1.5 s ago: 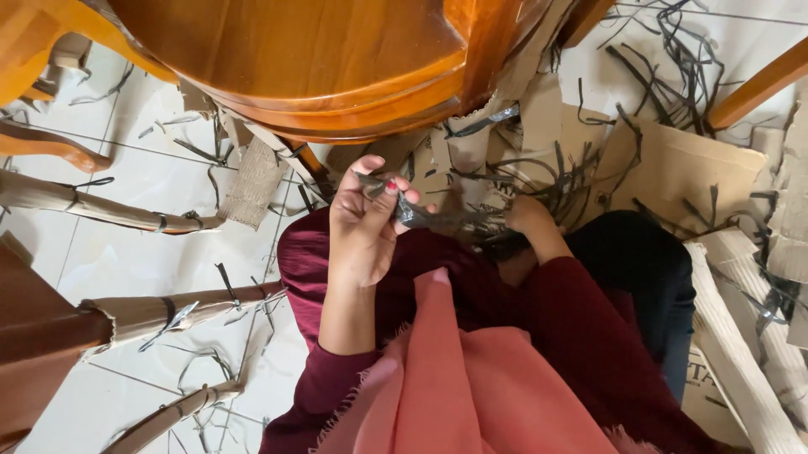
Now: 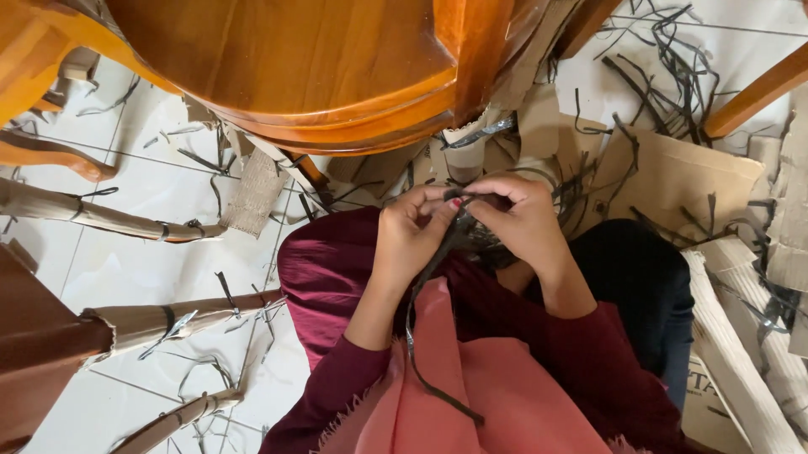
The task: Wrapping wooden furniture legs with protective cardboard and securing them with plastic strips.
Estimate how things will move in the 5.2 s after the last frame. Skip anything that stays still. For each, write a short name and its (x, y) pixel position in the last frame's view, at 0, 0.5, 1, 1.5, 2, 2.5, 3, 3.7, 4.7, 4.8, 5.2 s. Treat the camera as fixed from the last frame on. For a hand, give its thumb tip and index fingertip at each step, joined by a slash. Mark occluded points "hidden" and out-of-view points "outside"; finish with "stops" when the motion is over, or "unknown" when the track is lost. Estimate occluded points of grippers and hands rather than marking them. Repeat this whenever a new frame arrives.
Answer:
black plastic tying strip: (439, 252) (454, 246) (446, 255) (477, 205) (412, 222) (458, 231) (471, 226) (488, 180) (463, 226) (463, 224) (470, 219)
left hand: (456, 204)/(454, 195) (443, 192)/(447, 188) (389, 175)/(406, 174) (437, 218)/(443, 230) (353, 189)/(353, 197) (454, 233)/(437, 210) (450, 224)/(451, 221) (426, 210)/(426, 197) (439, 198)/(450, 205) (447, 206)/(451, 207) (448, 233)/(451, 232)
right hand: (470, 204)/(464, 187) (473, 199)/(475, 187) (475, 236)/(479, 231) (530, 167)/(523, 190) (496, 219)/(509, 223) (469, 230)/(473, 227) (497, 224)/(496, 229) (548, 153)/(544, 150) (494, 183)/(497, 200) (493, 183)/(498, 195) (498, 186)/(492, 191)

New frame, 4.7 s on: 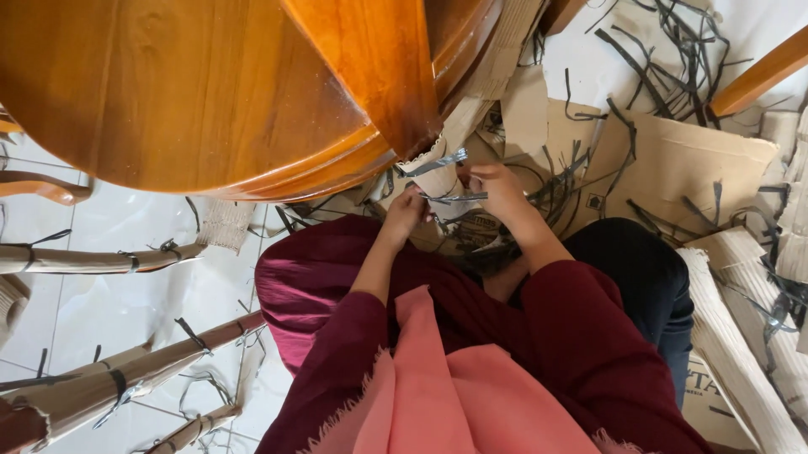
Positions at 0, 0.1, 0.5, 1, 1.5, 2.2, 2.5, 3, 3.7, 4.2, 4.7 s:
left hand: (418, 191)/(431, 196) (426, 199)/(431, 200) (427, 229)/(431, 228) (442, 218)/(452, 212) (445, 220)/(451, 221) (431, 207)/(429, 204) (436, 210)/(437, 212) (426, 215)/(437, 220) (427, 205)/(432, 213) (428, 204)/(431, 210) (426, 203)/(435, 204)
right hand: (475, 172)/(479, 190) (472, 174)/(478, 187) (478, 177)/(472, 182) (470, 226)/(473, 231) (443, 226)/(445, 224) (448, 218)/(441, 218) (452, 218)/(449, 213) (459, 215)/(459, 206) (459, 225)/(454, 233) (454, 229)/(448, 241) (456, 219)/(462, 223)

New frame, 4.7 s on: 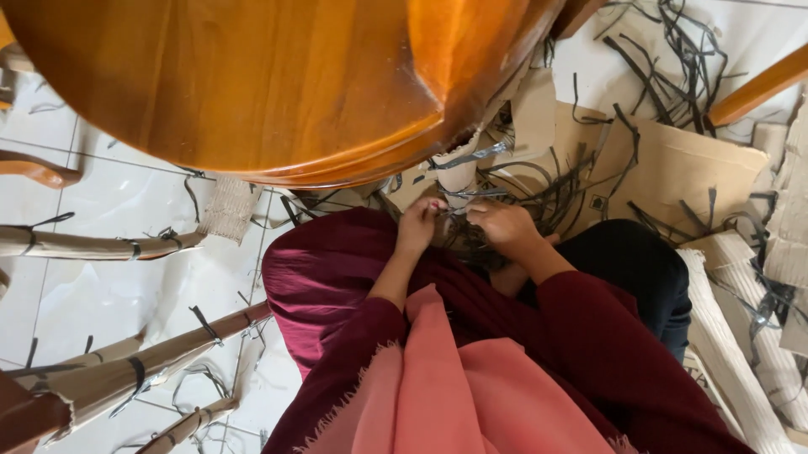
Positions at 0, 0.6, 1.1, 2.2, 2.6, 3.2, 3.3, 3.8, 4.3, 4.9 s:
black plastic tying strip: (454, 211) (459, 215) (467, 221) (462, 218) (461, 221) (462, 216) (461, 216) (457, 216) stops
left hand: (435, 203)/(444, 205) (454, 215)/(450, 210) (465, 216)/(462, 210) (461, 210)/(458, 209) (464, 222)/(459, 211) (463, 221)/(457, 211) (464, 221)/(456, 211) (457, 222)/(454, 213) (453, 219)/(453, 216) (451, 214)/(451, 205)
right hand: (469, 219)/(473, 224) (475, 218)/(477, 229) (477, 227)/(473, 237) (463, 229)/(466, 230) (463, 232)/(469, 222) (469, 222)/(465, 216) (467, 220)/(463, 214) stops

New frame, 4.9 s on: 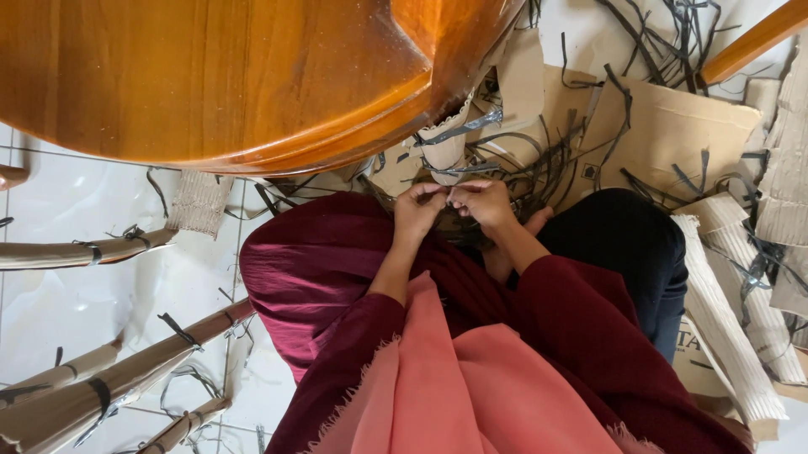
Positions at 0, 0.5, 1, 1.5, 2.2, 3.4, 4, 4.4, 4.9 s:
round-seated wooden chair: (234, 69) (234, 69) (234, 69) (234, 69) (234, 69) (234, 69) outside outside (277, 4)
black plastic tying strip: (448, 192) (444, 190) (448, 188) (449, 189) (451, 187) (455, 184) (489, 161) stops
left hand: (443, 196)/(442, 186) (443, 189)/(430, 184) (444, 195)/(432, 184) (447, 196)/(440, 185) (444, 195)/(449, 186) (433, 191)/(431, 187) (433, 195)/(437, 175) (433, 201)/(436, 179) (432, 202)/(433, 172)
right hand: (451, 191)/(453, 188) (452, 195)/(453, 187) (454, 187)/(459, 183) (455, 190)/(463, 185) (451, 191)/(459, 182) (471, 160)/(473, 152) (434, 166)/(463, 126) (456, 152)/(460, 126) (468, 131)/(493, 102)

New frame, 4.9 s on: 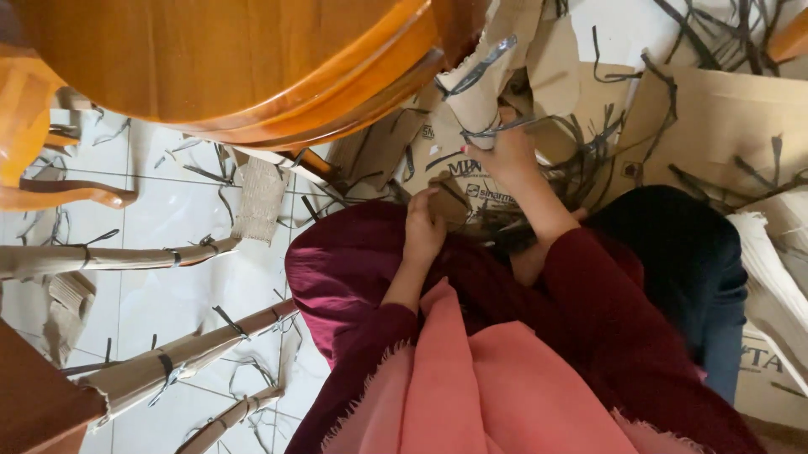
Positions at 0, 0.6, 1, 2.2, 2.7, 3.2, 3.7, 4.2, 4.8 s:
round-seated wooden chair: (252, 53) (274, 84) stops
bunch of black plastic strips: (505, 230) (505, 230) (505, 230) (505, 230) (494, 226) (500, 213) (507, 230) (546, 232) (527, 207)
left hand: (437, 215)/(437, 187) (455, 230)/(440, 220) (447, 232)/(446, 198) (460, 240)/(462, 246) (465, 241)/(460, 249) (479, 242)/(472, 220) (488, 211)/(492, 205) (488, 243)/(470, 204) (488, 234)/(485, 227)
right hand: (468, 146)/(493, 118) (456, 208)/(472, 217) (474, 162)/(470, 173) (503, 210)/(518, 201) (497, 230)/(504, 217) (504, 198)/(507, 191) (479, 235)/(510, 183) (569, 170)/(563, 188) (500, 211)/(503, 212)

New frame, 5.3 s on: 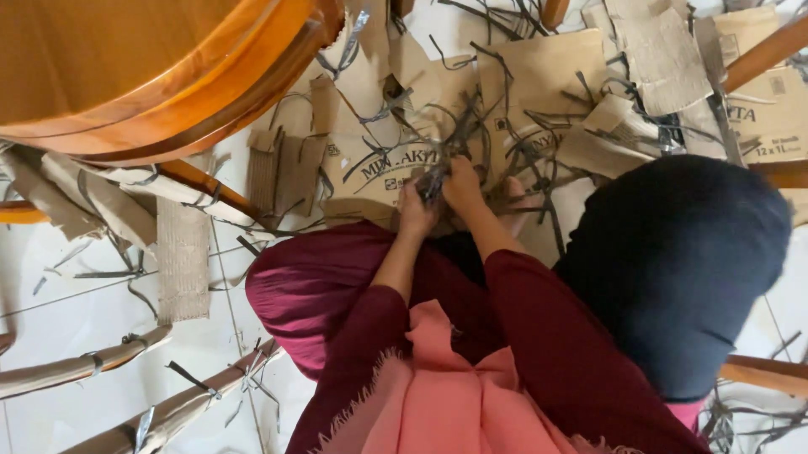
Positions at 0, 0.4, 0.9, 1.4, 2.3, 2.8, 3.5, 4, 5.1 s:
round-seated wooden chair: (139, 61) (139, 61) (139, 61) (139, 61) (139, 61) (139, 61) (113, 22) (113, 35) (92, 71)
bunch of black plastic strips: (448, 158) (472, 122) (493, 94) (568, 10) (618, 61) (631, 63) (449, 105) (439, 114) (413, 59)
pink and black scissors: hidden (463, 152) (475, 89) outside (622, 42) (594, 36) (439, 92) (431, 107) (414, 45)
long corrugated cardboard strip: (690, 199) (690, 199) (690, 199) (635, 123) outside outside (426, 115) (420, 100) (399, 60)
left hand: (439, 195)/(420, 178) (452, 180)/(448, 175) (445, 157)/(453, 144) (511, 66)/(513, 65) (485, 30)/(514, 16) (483, 7)/outside (397, 135)/(340, 102) (379, 116)/(355, 91) (387, 147)/(328, 162)
right hand: (447, 175)/(443, 164) (486, 125)/(475, 129) (462, 116)/(478, 107) (550, 17)/(560, 18) (599, 73)/(607, 75) (551, 79)/(561, 71) (406, 125)/(408, 137) (415, 117)/(412, 131) (389, 75)/(414, 69)

